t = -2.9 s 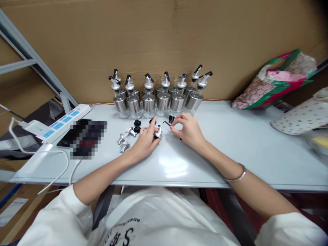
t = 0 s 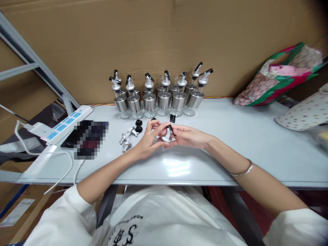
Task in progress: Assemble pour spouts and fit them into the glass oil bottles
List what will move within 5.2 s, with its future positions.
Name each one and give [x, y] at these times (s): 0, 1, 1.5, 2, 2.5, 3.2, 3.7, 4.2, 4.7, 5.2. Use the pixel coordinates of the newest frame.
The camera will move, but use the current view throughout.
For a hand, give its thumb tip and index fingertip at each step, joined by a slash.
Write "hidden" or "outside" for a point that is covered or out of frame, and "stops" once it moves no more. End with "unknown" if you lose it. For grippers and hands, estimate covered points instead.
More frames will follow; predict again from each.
silver pour spout with black stopper: [167, 135] [169, 137] [168, 137] [170, 135] [170, 133] [180, 79] [172, 65] outside [208, 74] [186, 104]
black spout lever: [170, 128] [167, 128] [170, 141] [166, 139] [166, 137] [184, 77] [201, 1] outside [221, 34] [200, 84]
glass oil bottle with steel sleeve: [174, 91] [174, 91] [174, 91] [174, 91] [174, 91] [173, 91] [173, 92] [186, 29] [175, 134] [170, 145]
left hand: [168, 143]/[170, 124] [170, 141]/[166, 134] [167, 139]/[169, 138] [164, 137]/[164, 134] [163, 135]/[162, 134] [158, 128]/[159, 121] [170, 150]/[176, 146] [168, 141]/[165, 125] [178, 160]/[165, 123] [178, 164]/[173, 152]
right hand: [173, 131]/[163, 134] [167, 129]/[165, 139] [166, 137]/[177, 141] [165, 142]/[168, 135] [165, 141]/[166, 132] [169, 97]/[164, 90] [172, 81]/[170, 71] outside [180, 109]/[192, 85] [169, 125]/[174, 106]

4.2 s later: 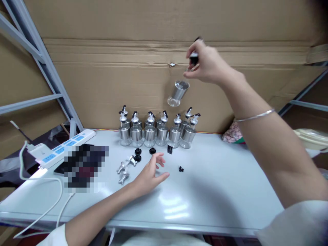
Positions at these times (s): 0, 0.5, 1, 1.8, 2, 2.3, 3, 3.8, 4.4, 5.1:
silver pour spout with black stopper: [194, 57] [194, 134] [181, 146] [180, 162] [179, 161] [180, 165] [206, 117] [174, 114] stops
black spout lever: [197, 40] [198, 117] [189, 134] [183, 150] [182, 149] [181, 152] [211, 108] [174, 109] stops
glass oil bottle with steel sleeve: [180, 90] [174, 167] [169, 178] [169, 185] [169, 184] [170, 187] [189, 138] [173, 132] [171, 127] [171, 127]
silver pour spout body: [131, 161] [131, 161] [131, 161] [131, 161] [131, 161] [131, 161] [131, 161] [131, 161] [132, 160] [151, 158]
left hand: [167, 174]/[164, 157] [177, 196]/[164, 154] [176, 201]/[172, 187] [176, 208]/[176, 189] unknown
right hand: [183, 75]/[185, 58] [178, 147]/[186, 133] [169, 159]/[174, 144] [170, 170]/[170, 163] [169, 170]/[171, 163] [170, 168]/[173, 172] [192, 117]/[204, 105] [172, 120]/[176, 111] [134, 157]/[134, 156] [152, 158]/[150, 158]

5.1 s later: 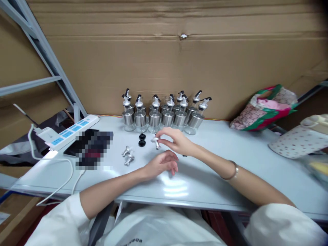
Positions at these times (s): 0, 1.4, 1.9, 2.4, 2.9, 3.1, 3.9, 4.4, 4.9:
silver pour spout body: [156, 141] [172, 150] [173, 148] [171, 149] [170, 149] [171, 150] [172, 154] stops
small black spout tip cap: [185, 151] [185, 151] [185, 151] [185, 151] [184, 148] [181, 146] [178, 149] stops
left hand: [177, 160]/[176, 162] [174, 152]/[172, 154] [177, 155]/[175, 156] [176, 157]/[173, 153] [174, 156]/[173, 154] [175, 157]/[174, 155] [174, 162]/[174, 161] stops
right hand: [157, 141]/[155, 141] [175, 148]/[173, 146] [176, 146]/[171, 146] [187, 148]/[184, 150] [185, 149]/[183, 152] [182, 147]/[182, 148] [179, 150]/[175, 145] [178, 152]/[176, 148] [179, 152]/[175, 149]

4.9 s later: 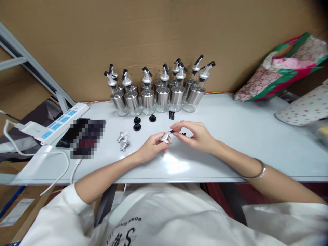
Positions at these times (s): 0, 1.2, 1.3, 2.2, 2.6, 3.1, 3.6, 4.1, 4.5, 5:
silver pour spout body: [166, 137] [167, 140] [167, 140] [168, 142] [167, 141] [167, 140] [168, 140] [170, 137] [172, 132] [174, 126]
small black spout tip cap: [172, 131] [173, 135] [173, 135] [175, 137] [175, 138] [173, 135] hidden hidden hidden hidden
round black ribbed stopper: [137, 127] [137, 127] [137, 127] [137, 127] [137, 127] [137, 127] [137, 127] [137, 127] [144, 127] [155, 127]
left hand: [170, 144]/[169, 143] [171, 148]/[170, 147] [171, 147]/[170, 147] [169, 151]/[169, 149] [168, 150]/[169, 148] [171, 147]/[169, 146] [170, 148]/[170, 147] [165, 141]/[168, 137] [142, 131]/[151, 126] [151, 130]/[161, 124]
right hand: [175, 133]/[171, 131] [174, 134]/[178, 142] [175, 134]/[177, 141] [177, 137]/[168, 137] [176, 137]/[170, 138] [174, 135]/[168, 131] [173, 136]/[173, 140] [177, 131]/[176, 135] [179, 128]/[176, 129] [181, 124]/[178, 123]

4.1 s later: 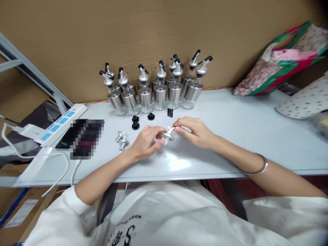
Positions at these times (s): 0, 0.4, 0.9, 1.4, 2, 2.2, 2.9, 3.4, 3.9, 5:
silver pour spout body: [168, 135] [170, 130] [171, 124] [172, 118] [169, 124] [167, 123] [172, 129] [172, 131] [172, 134] [169, 131]
round black ribbed stopper: [135, 126] [143, 126] [152, 126] [161, 128] [164, 128] [162, 126] [166, 129] [166, 132] stops
left hand: [162, 139]/[165, 135] [140, 130]/[149, 125] [149, 129]/[159, 123] [161, 133]/[160, 126] [158, 133]/[160, 133] [158, 131]/[158, 127] [162, 134]/[164, 127] [163, 138]/[167, 131] [164, 140]/[168, 132] [165, 135]/[168, 129]
right hand: [174, 128]/[174, 133] [176, 125]/[173, 127] [178, 121]/[175, 121] [178, 114]/[180, 118] [175, 119]/[177, 122] [176, 120]/[178, 122] [173, 128]/[175, 133] [173, 131]/[173, 137] [172, 134]/[173, 138] [168, 136]/[164, 130]

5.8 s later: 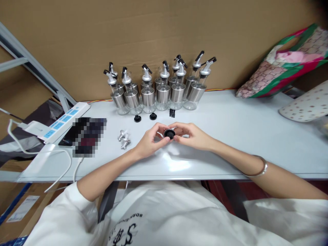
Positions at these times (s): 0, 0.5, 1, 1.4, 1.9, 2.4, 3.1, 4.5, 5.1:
silver pour spout body: [170, 131] [170, 132] [170, 133] [170, 136] [170, 143] [170, 145] [168, 126] [166, 131] [166, 132]
round black ribbed stopper: [169, 135] [169, 135] [169, 137] [169, 139] [168, 140] [168, 142] [169, 132] [162, 136] [163, 135]
black spout lever: [174, 113] [174, 113] [174, 113] [174, 113] [174, 113] [174, 113] [174, 113] [182, 119] [182, 121]
left hand: [170, 138]/[168, 132] [170, 139]/[167, 134] [169, 140]/[166, 137] [168, 144]/[166, 136] [166, 145]/[164, 137] [166, 146]/[161, 139] [169, 140]/[165, 129] [164, 138]/[170, 134] [167, 139]/[166, 129]
right hand: [171, 139]/[165, 134] [172, 140]/[165, 134] [173, 141]/[166, 137] [173, 145]/[170, 140] [173, 144]/[169, 141] [173, 145]/[168, 143] [171, 135]/[169, 130] [184, 120]/[186, 122] [186, 121]/[187, 123]

